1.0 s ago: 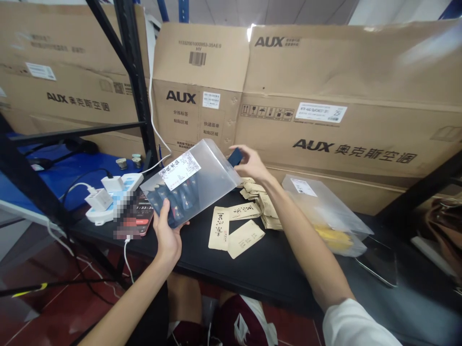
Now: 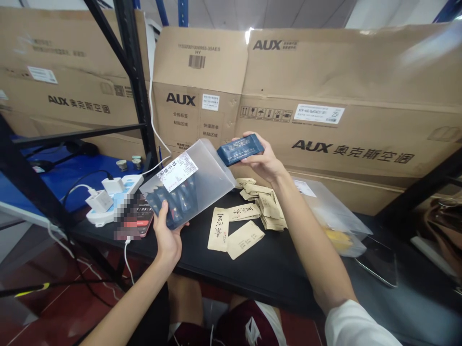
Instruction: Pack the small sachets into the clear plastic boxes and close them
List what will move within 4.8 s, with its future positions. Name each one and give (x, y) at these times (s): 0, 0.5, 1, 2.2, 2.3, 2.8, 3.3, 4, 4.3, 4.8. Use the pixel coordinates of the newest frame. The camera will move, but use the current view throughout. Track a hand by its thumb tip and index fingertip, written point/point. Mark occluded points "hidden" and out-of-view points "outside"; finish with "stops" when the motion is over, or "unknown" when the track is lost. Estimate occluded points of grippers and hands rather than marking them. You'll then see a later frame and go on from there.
clear plastic box with white label: (188, 184) (193, 183) (203, 193) (189, 183) (187, 183) (192, 181) (198, 186) (169, 180) (181, 180) (186, 182)
dark blue sachet: (240, 150) (239, 153) (226, 192) hidden hidden hidden hidden hidden hidden hidden
dark blue sachet: hidden hidden hidden hidden hidden (236, 150) (227, 176) hidden hidden hidden
left hand: (166, 200)/(168, 197) (166, 201)/(173, 200) (181, 201)/(177, 196) (165, 200)/(167, 198) (165, 200)/(167, 198) (166, 200)/(171, 200) (174, 200)/(176, 199) (151, 202)/(162, 199) (160, 201)/(166, 201) (162, 201)/(166, 200)
right hand: (241, 163)/(243, 137) (239, 166)/(241, 140) (226, 194)/(231, 192) (220, 200)/(215, 195) (222, 183)/(218, 184) (244, 161)/(240, 141) (229, 178)/(222, 163) (226, 165)/(217, 166) unknown

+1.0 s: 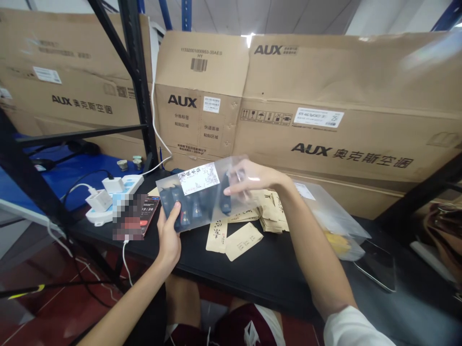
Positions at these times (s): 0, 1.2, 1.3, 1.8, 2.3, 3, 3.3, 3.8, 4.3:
clear plastic box with white label: (202, 193) (188, 183) (186, 184) (191, 182) (197, 186) (169, 180) (181, 181) (185, 182) (187, 184)
dark blue sachet: hidden hidden hidden (235, 151) (226, 177) hidden hidden hidden hidden
left hand: (180, 201)/(177, 196) (164, 200)/(166, 198) (164, 200)/(166, 198) (165, 199)/(170, 199) (173, 200)/(175, 199) (150, 202)/(161, 199) (159, 200)/(165, 201) (161, 200)/(165, 200) (164, 199)/(167, 199)
right hand: (224, 195)/(230, 193) (219, 201)/(214, 195) (221, 184)/(217, 185) (243, 162)/(240, 142) (228, 179)/(221, 164) (225, 166)/(217, 167) unknown

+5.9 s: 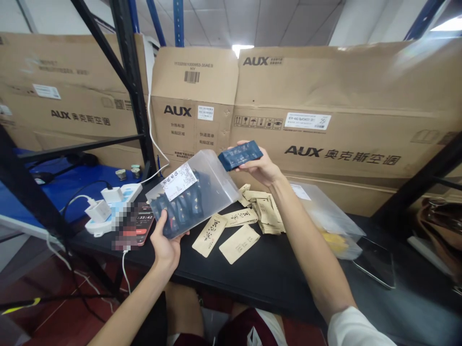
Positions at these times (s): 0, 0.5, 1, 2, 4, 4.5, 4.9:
clear plastic box with white label: (193, 193) (201, 196) (202, 196) (208, 198) (188, 189) (183, 191) (189, 194)
dark blue sachet: (240, 155) (231, 174) (222, 191) (226, 198) hidden hidden hidden
dark blue sachet: hidden hidden hidden hidden hidden (215, 237) (218, 219)
left hand: (167, 208)/(172, 209) (173, 208)/(175, 208) (176, 208)/(178, 207) (181, 210)/(184, 207) (165, 209)/(171, 207) (162, 211)/(167, 209) (168, 209)/(169, 206)
right hand: (239, 169)/(237, 145) (235, 188)/(223, 167) (219, 183)/(225, 181) (234, 181)/(231, 168) unknown

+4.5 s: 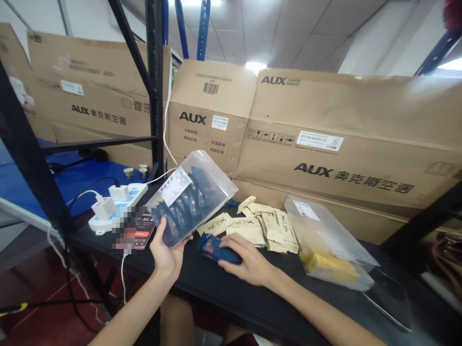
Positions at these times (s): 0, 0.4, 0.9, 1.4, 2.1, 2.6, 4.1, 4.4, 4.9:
clear plastic box with white label: (191, 198) (197, 201) (213, 209) (221, 214) (232, 227) (229, 228) (198, 206) stops
dark blue sachet: (219, 250) (221, 230) (262, 203) (273, 212) (276, 234) (255, 225) (226, 193) stops
left hand: (169, 216)/(173, 214) (175, 214)/(175, 211) (184, 215)/(184, 208) (189, 215)/(188, 208) (196, 218)/(194, 211) (196, 219)/(194, 212) (174, 213)/(171, 206) (172, 213)/(172, 208) (177, 217)/(171, 208)
right hand: (221, 264)/(218, 250) (218, 237)/(218, 221) (263, 209)/(262, 208) (276, 221)/(280, 195) (281, 235)/(276, 215) (262, 218)/(256, 217) (241, 256)/(212, 239) (232, 247)/(222, 248) (236, 250)/(229, 230)

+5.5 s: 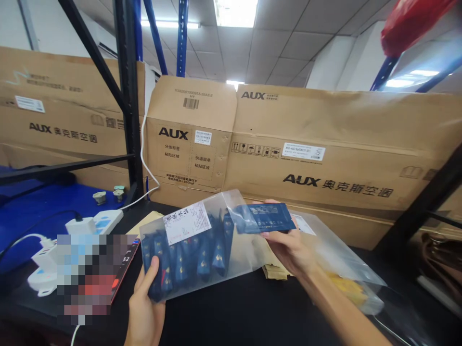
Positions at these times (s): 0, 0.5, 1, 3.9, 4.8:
clear plastic box with white label: (200, 244) (201, 249) (204, 244) (183, 230) (178, 226)
dark blue sachet: (263, 218) (256, 234) (236, 237) hidden hidden
right hand: (258, 231)/(262, 204) (256, 255)/(250, 234) (232, 239)/(249, 239) (209, 210)/(206, 201) (252, 201)/(230, 186)

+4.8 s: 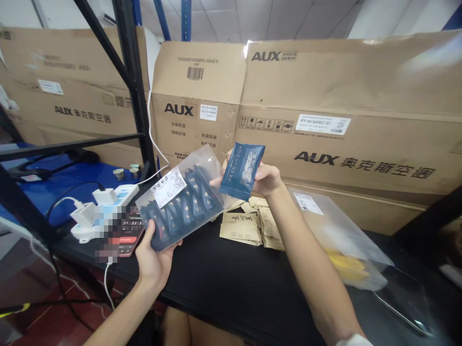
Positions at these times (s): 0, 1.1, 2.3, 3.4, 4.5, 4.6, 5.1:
clear plastic box with white label: (183, 198) (176, 200) (184, 202) (184, 202) (194, 204) (191, 200) (196, 204)
dark blue sachet: (242, 171) (233, 160) (237, 170) (222, 178) (228, 189) (219, 184) (226, 185)
left hand: (156, 216)/(162, 214) (148, 218)/(156, 215) (154, 217)/(159, 214) (154, 217)/(156, 212) (159, 218)/(157, 208) (156, 218)/(158, 208) (179, 227)/(156, 204)
right hand: (250, 173)/(230, 159) (225, 178)/(232, 152) (227, 179)/(234, 179) (218, 171)/(219, 167) (223, 176)/(226, 163) (229, 161)/(225, 157) (230, 178)/(223, 148)

